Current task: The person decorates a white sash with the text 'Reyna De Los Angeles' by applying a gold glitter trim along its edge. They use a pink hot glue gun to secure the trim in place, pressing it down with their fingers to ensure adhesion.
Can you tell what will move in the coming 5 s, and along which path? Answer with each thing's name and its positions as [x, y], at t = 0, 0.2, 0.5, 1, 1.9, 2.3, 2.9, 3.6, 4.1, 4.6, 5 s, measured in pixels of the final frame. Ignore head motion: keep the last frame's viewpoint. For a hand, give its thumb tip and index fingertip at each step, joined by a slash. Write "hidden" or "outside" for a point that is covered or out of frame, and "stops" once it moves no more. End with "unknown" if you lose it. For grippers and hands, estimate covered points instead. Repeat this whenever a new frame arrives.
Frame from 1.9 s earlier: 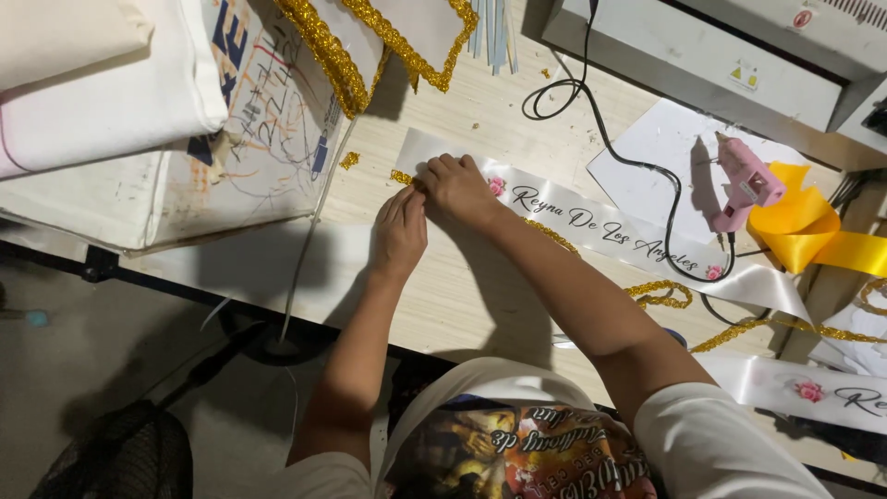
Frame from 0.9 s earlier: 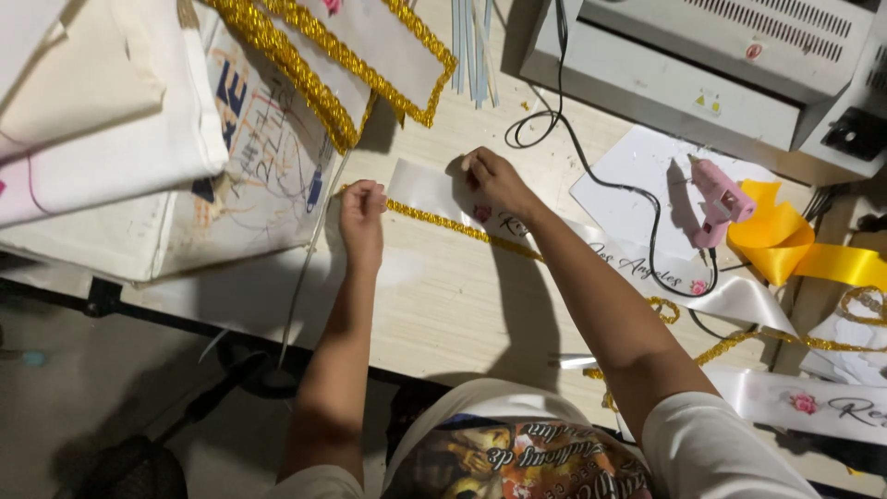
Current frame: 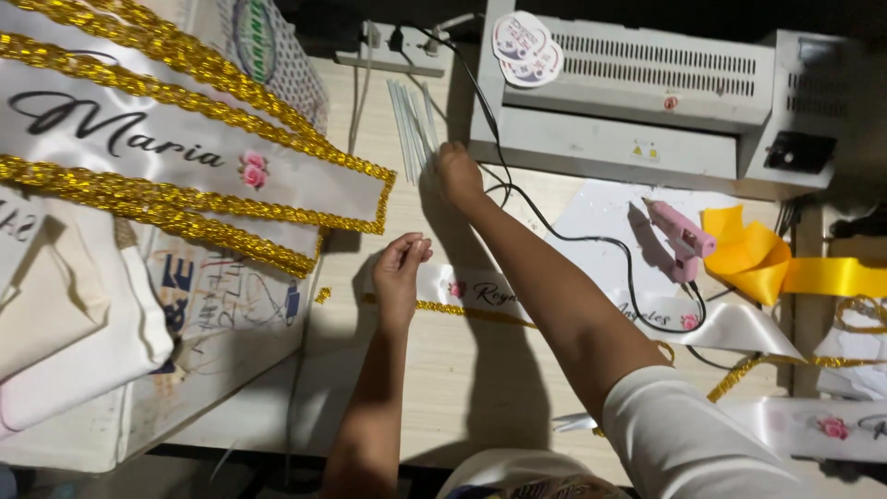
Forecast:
gold glitter trim: [520, 320] [520, 320] [520, 320] [520, 320] [520, 320] [547, 319] [545, 330] [538, 319] [532, 326] [475, 335] [495, 346]
pink hot glue gun: [683, 237] [683, 237] [683, 237] [719, 256] [668, 230] stops
translucent glue stick: hidden hidden [705, 260] [795, 304] [746, 285] stops
left hand: [421, 245]/[421, 236] [430, 242]/[424, 235] [531, 250]/[531, 243] [690, 268]/[701, 256] [526, 276]/[530, 268] [438, 334]/[440, 330] [446, 361]/[448, 356] [469, 360]/[455, 365] [459, 345]/[462, 334] [448, 306]/[446, 298] [437, 299]/[437, 293]
right hand: [444, 165]/[444, 158] [448, 177]/[452, 174] [667, 244]/[657, 237] [760, 281]/[758, 279] [701, 314]/[695, 312] [566, 341]/[566, 336] [560, 343]/[560, 341] [545, 338]/[546, 333] [544, 338]/[542, 333] [515, 358]/[507, 351] [663, 376]/[657, 376]

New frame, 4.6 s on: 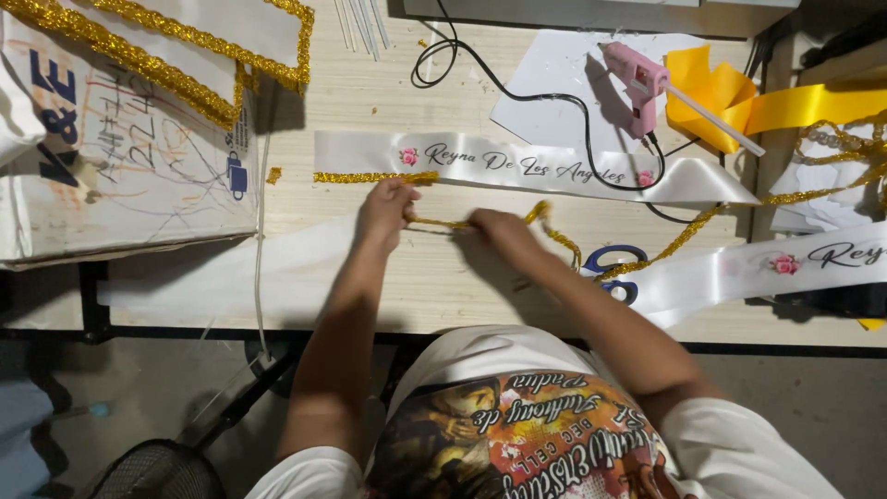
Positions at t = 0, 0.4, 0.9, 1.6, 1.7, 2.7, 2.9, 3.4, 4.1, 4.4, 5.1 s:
gold glitter trim: [446, 225] [465, 231] [471, 239] [482, 223] [481, 223] [447, 230] stops
pink hot glue gun: [640, 82] [640, 82] [640, 82] [621, 72] [604, 65] [509, 150] [526, 157] [476, 151] [461, 152] stops
translucent glue stick: [715, 119] [715, 119] [715, 119] [696, 80] [660, 69] [597, 111] [612, 121] [559, 95] [527, 85] [519, 85] [517, 84]
left hand: [410, 188]/[409, 183] [397, 180]/[399, 177] [419, 189]/[401, 172] [429, 186]/[418, 178] [425, 186]/[417, 178] [421, 185]/[413, 178] [418, 184]/[412, 176] [420, 181]/[409, 176] stops
right hand: [477, 231]/[470, 226] [629, 238]/[625, 240] [593, 277]/[590, 268] [619, 93]/[632, 79] [607, 85]/[619, 69] [513, 169]/[515, 159] [533, 174]/[531, 167] [483, 161]/[486, 156] [468, 165]/[475, 163] stops

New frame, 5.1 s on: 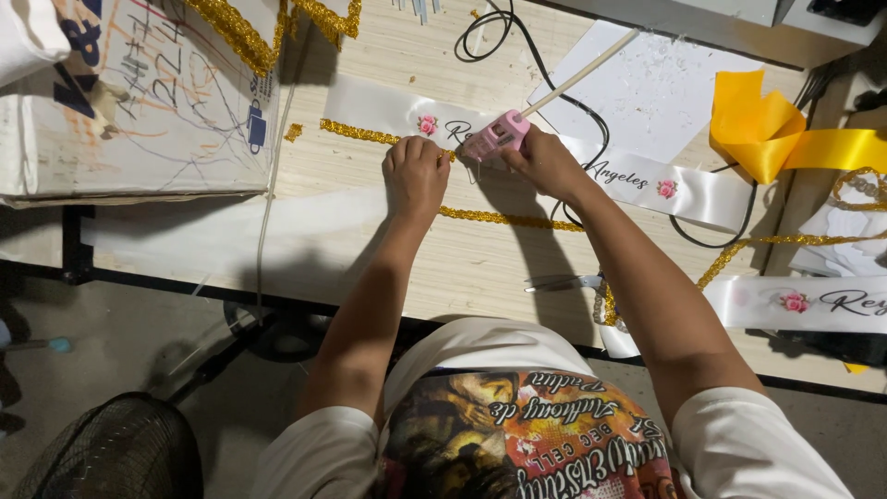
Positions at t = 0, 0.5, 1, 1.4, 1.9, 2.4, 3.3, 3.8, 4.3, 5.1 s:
pink hot glue gun: [499, 136] [512, 140] [533, 146] [553, 149] [575, 154] [589, 158] [606, 166] [677, 152] [725, 93] [729, 99]
translucent glue stick: [581, 73] [599, 80] [624, 89] [648, 96] [667, 100] [686, 104] [702, 116] [809, 130] [788, 158] [794, 155]
left hand: [445, 155]/[436, 152] [446, 155]/[436, 153] [445, 154]/[435, 153] [445, 155]/[436, 152] [444, 155]/[436, 154] [443, 156]/[436, 155] [445, 157]/[436, 155] [447, 161]/[438, 154] [450, 163]/[444, 158] [437, 172]/[434, 167]
right hand: [504, 150]/[511, 152] [518, 156]/[525, 158] [538, 161]/[543, 165] [554, 163]/[560, 169] [573, 168]/[582, 179] [587, 171]/[594, 181] [602, 182]/[612, 179] [666, 165]/[653, 158] [698, 115]/[706, 119] [609, 198]/[614, 192]

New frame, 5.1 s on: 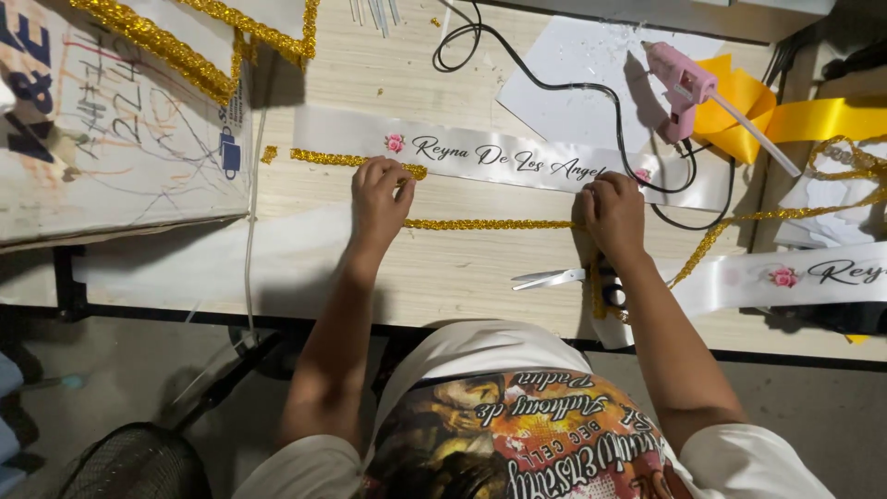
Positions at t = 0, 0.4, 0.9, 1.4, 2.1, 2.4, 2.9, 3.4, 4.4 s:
gold glitter trim: [455, 225] [452, 227] [469, 229] [493, 210] [515, 195] [519, 189] stops
left hand: [411, 181]/[406, 177] [411, 190]/[405, 185] [398, 178]/[407, 182] [408, 195]/[420, 179] [408, 202]/[431, 180] [405, 201]/[430, 180] [404, 200]/[430, 179] [404, 203]/[426, 181] [398, 183]/[400, 166]
right hand: [587, 193]/[591, 186] [585, 192]/[593, 191] [400, 235]/[407, 224] [485, 218]/[491, 216] [529, 197]/[532, 199] [533, 190]/[542, 194] [531, 187]/[540, 193] [532, 188]/[543, 176] [530, 206]/[518, 184]

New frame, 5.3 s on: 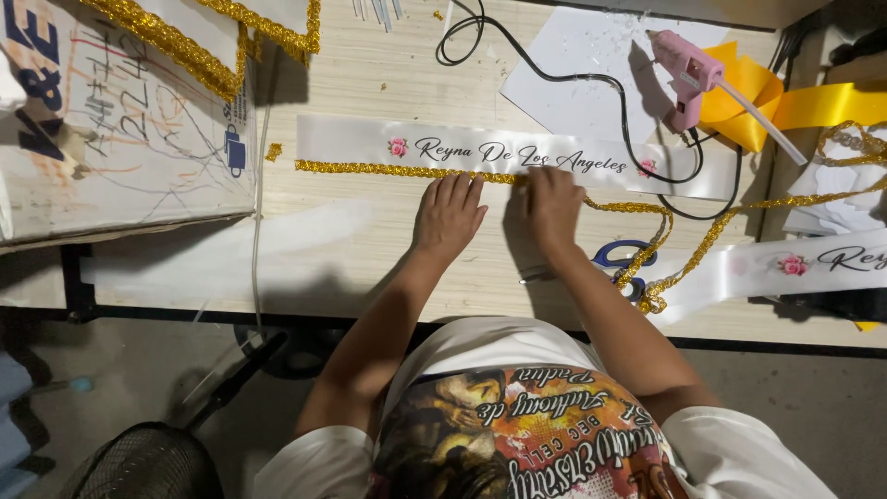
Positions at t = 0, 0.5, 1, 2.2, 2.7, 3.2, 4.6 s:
left hand: [485, 207]/[478, 176] [448, 197]/[445, 172] [445, 201]/[444, 176] [444, 200]/[446, 176] [443, 201]/[442, 180] [435, 196]/[439, 180] [424, 193]/[428, 178]
right hand: [524, 188]/[532, 166] [498, 205]/[491, 178] [504, 192]/[500, 174] [514, 208]/[512, 180] [530, 205]/[530, 187] [527, 207]/[527, 182] [508, 215]/[506, 188]

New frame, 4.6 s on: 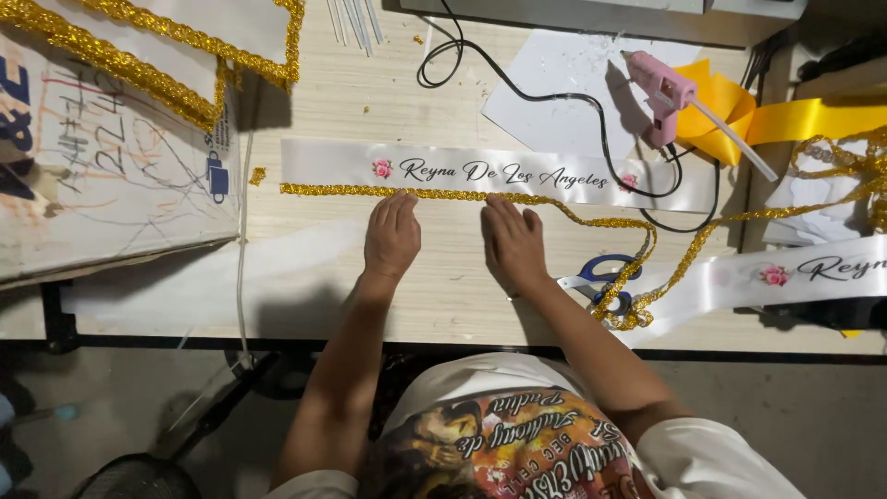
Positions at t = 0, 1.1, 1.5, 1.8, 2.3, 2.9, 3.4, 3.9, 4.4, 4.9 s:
white sash printed 'Reyna De Los Angeles': [516, 173] [516, 173] [518, 169] [504, 178] [475, 140] [464, 149] stops
gold glitter trim: [511, 198] [507, 200] [508, 193] [498, 202] [467, 169] [460, 173] [462, 175] [469, 181] [460, 171] [466, 180]
left hand: [407, 211]/[410, 196] [397, 205]/[401, 186] [327, 190]/[297, 187] [304, 174]/[277, 169] [213, 102]/[146, 89] [276, 149]/[254, 136] [518, 246]/[504, 202] [470, 191]/[460, 183] [424, 178]/[431, 179] [456, 193]/[439, 190]
right hand: [490, 231]/[487, 205] [499, 220]/[503, 199] [521, 204]/[523, 197] [530, 215]/[548, 196] [543, 196]/[545, 191] [535, 186]/[534, 203] [525, 190]/[522, 205] [468, 220]/[468, 219] [619, 248]/[613, 246] [415, 324]/[403, 328]

